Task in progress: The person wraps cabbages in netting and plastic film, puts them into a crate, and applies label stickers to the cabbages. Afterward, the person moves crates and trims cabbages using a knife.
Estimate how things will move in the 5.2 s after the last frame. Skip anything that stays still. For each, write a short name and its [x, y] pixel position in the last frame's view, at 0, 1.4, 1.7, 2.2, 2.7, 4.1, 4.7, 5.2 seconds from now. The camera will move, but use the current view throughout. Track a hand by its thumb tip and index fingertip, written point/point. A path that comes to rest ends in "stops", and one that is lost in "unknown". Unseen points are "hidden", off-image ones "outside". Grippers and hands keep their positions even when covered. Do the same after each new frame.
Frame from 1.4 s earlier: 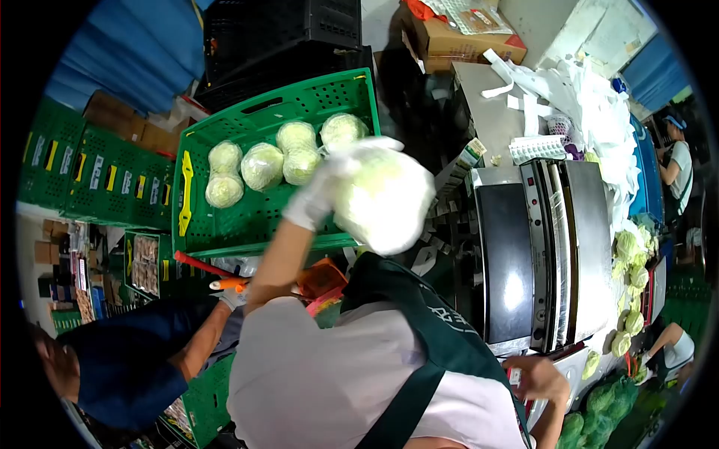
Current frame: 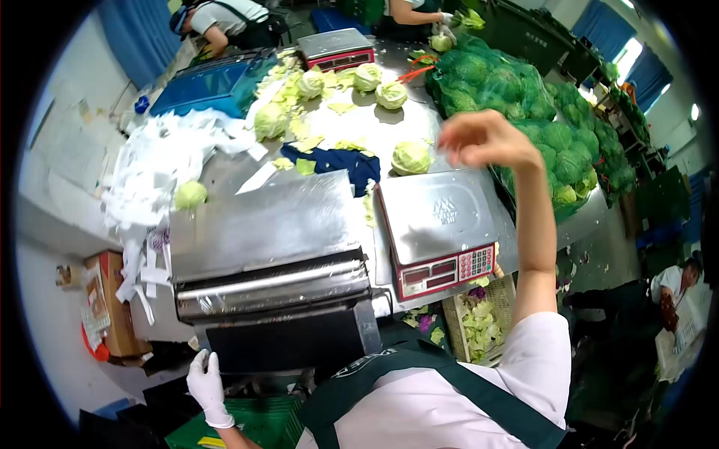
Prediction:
large pale green cabbage: [411, 157] [447, 198] [453, 200] [453, 200] [453, 200] [453, 200] [441, 222] [277, 296]
white foam net sleeve: [257, 178] [257, 178] [260, 179] [282, 141] [409, 246] [470, 234] [450, 261] [277, 303]
left hand: [211, 353]/[202, 350] [201, 209]/[199, 201] [244, 184]/[240, 173] [261, 151]/[257, 145] [390, 281]/[390, 262] [430, 211]/[424, 210] [381, 201]/[400, 202] [235, 272]/[255, 256]
right hand: [466, 157]/[442, 139] [449, 209]/[463, 172] [463, 204]/[485, 181] [472, 215]/[478, 202] [419, 242]/[424, 224] [507, 219]/[507, 217] [478, 226]/[461, 210] [303, 254]/[306, 247]

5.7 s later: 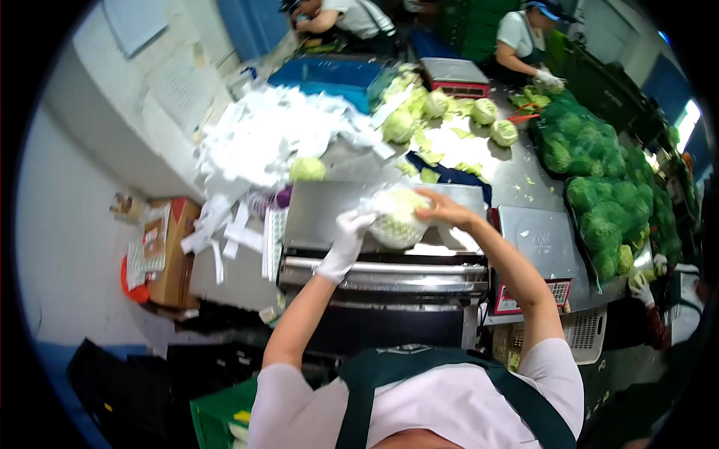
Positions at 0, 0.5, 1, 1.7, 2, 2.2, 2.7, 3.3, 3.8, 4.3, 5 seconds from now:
large pale green cabbage: [399, 218] [418, 215] [418, 215] [400, 230] [388, 347] [378, 348] [385, 332] [406, 352] [451, 368] [515, 363] [558, 244]
white foam net sleeve: [395, 222] [419, 217] [419, 217] [398, 232] [389, 350] [379, 350] [386, 333] [407, 353] [450, 370] [514, 364] [558, 245]
left hand: [370, 214]/[380, 208] [358, 271]/[369, 262] [341, 222]/[344, 225] [392, 251]/[383, 235] [373, 320]/[387, 343] [357, 329]/[369, 351] [340, 338]/[335, 331] [405, 316]/[425, 311] [476, 337]/[483, 343] [515, 338]/[508, 330] [539, 226]/[529, 223]
right hand: [415, 210]/[411, 189] [437, 276]/[431, 270] [534, 226]/[520, 225] [422, 255]/[423, 200] [411, 320]/[403, 350] [417, 319]/[409, 351] [448, 311]/[448, 321] [435, 331]/[447, 335] [425, 371]/[448, 358] [538, 332]/[519, 335] [581, 239]/[574, 220]

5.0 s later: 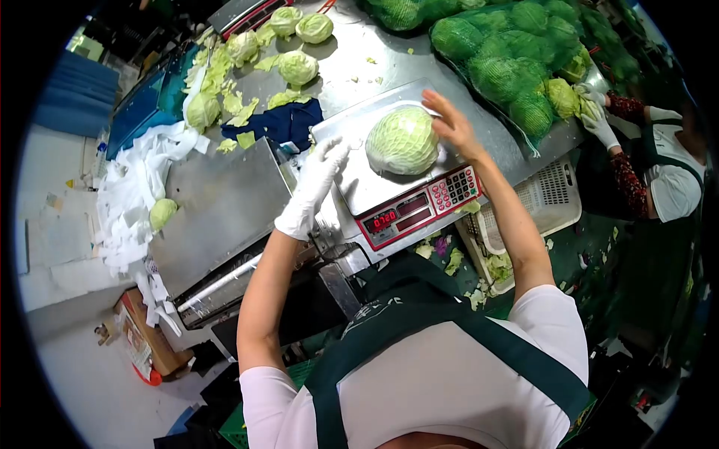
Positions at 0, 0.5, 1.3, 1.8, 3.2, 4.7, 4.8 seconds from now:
large pale green cabbage: [403, 140] [406, 116] [206, 220] [209, 239] [231, 316] [302, 384] [308, 379]
white foam net sleeve: [403, 143] [406, 119] [208, 222] [211, 241] [232, 316] [302, 383] [309, 378]
left hand: [346, 142]/[344, 138] [350, 153]/[348, 149] [178, 238]/[185, 220] [213, 296]/[215, 283] [230, 337]/[214, 312] [287, 348]/[295, 339] [293, 343]/[296, 331]
right hand: [432, 121]/[427, 89] [415, 107]/[422, 83] [189, 219]/[192, 185] [266, 261]/[255, 262] [233, 327]/[230, 288] [266, 401]/[263, 399] [276, 412]/[283, 413]

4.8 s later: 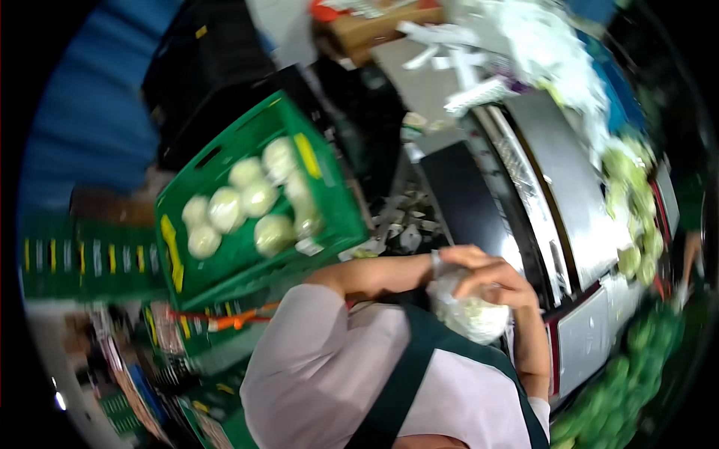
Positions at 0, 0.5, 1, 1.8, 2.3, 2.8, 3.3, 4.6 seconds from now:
large pale green cabbage: [472, 305] [439, 268] [227, 235] hidden hidden hidden hidden hidden
white foam net sleeve: [472, 305] [439, 268] [227, 235] hidden hidden hidden hidden hidden
pale green cabbage: [647, 272] [647, 272] [647, 272] [647, 272] [648, 272] [643, 282] [613, 338] [597, 349]
white foam net sleeve: hidden hidden hidden hidden [579, 216] [579, 216] [579, 216] [576, 314]
left hand: [486, 274]/[496, 278] [415, 222]/[439, 232] [200, 223]/[209, 218] [381, 95]/[378, 97] [553, 156]/[541, 149] [581, 159]/[574, 153] [605, 178]/[603, 173] [606, 313]/[605, 311]
right hand: [490, 299]/[461, 290] [452, 214]/[443, 218] [465, 221]/[459, 222] [620, 302]/[620, 296] [646, 268]/[656, 277] [650, 285]/[645, 283] [615, 344]/[623, 336] [615, 371]/[615, 367]

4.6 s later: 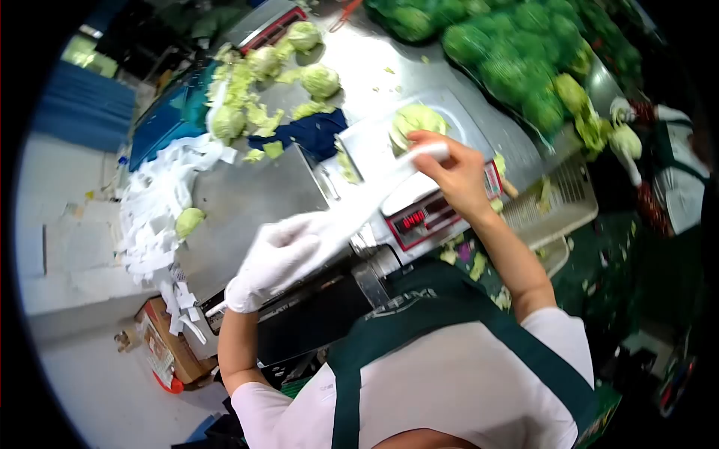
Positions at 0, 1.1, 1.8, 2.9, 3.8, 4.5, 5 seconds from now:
pale green cabbage: [417, 127] [417, 127] [417, 127] [393, 130] [395, 138] stops
pale green cabbage: [320, 81] [327, 82] [426, 74] stops
pale green cabbage: hidden [490, 68] [459, 82] [462, 127] [449, 134] stops
white foam net sleeve: hidden [220, 171] [299, 100] [364, 100] [430, 181] [452, 236] [453, 188]
left hand: [315, 239]/[323, 218] [222, 197]/[220, 195] [305, 143]/[300, 123] [405, 129]/[381, 112] [375, 243]/[391, 238] [398, 216]/[408, 206] [401, 219]/[397, 211]
right hand: [416, 152]/[414, 144] [309, 88]/[310, 62] [469, 61]/[457, 59] [477, 115]/[481, 98] [466, 135]/[463, 126] [452, 171]/[443, 171] [493, 150]/[487, 140]

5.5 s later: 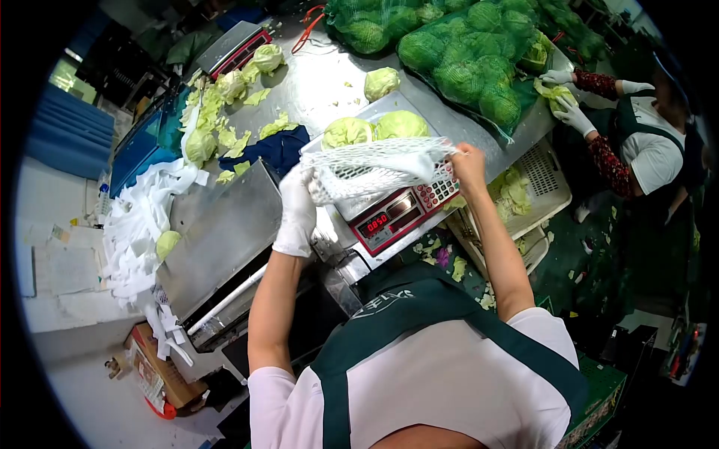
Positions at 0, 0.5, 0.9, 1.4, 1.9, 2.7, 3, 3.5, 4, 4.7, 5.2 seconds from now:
pale green cabbage: [347, 137] [347, 137] [346, 132] [334, 151] [337, 137] [340, 160] [342, 166] [353, 151] [312, 165] [198, 276] [197, 276]
pale green cabbage: [400, 132] [400, 132] [403, 130] [396, 141] [387, 127] [387, 141] [380, 135] [389, 122] [334, 113] [180, 238] [183, 232]
white foam net sleeve: [380, 166] [371, 148] [375, 141] [369, 157] [368, 146] [374, 160] [371, 156] [380, 141] [326, 139] [191, 257] [190, 257]
left hand: [307, 161]/[314, 158] [300, 132]/[316, 146] [314, 126]/[325, 122] [318, 140]/[332, 140] [330, 126]/[343, 130] [337, 152]/[337, 154] [348, 161]/[338, 160] [348, 148]/[339, 127] [312, 172]/[297, 148] [184, 281]/[200, 276] [188, 304]/[182, 286]
right hand: [443, 152]/[446, 158] [430, 118]/[423, 130] [432, 114]/[414, 124] [409, 115]/[393, 128] [407, 116]/[382, 116] [391, 147]/[399, 119] [385, 157]/[384, 111] [389, 133]/[389, 98] [336, 132]/[329, 93] [187, 237]/[168, 226] [221, 228]/[213, 212]

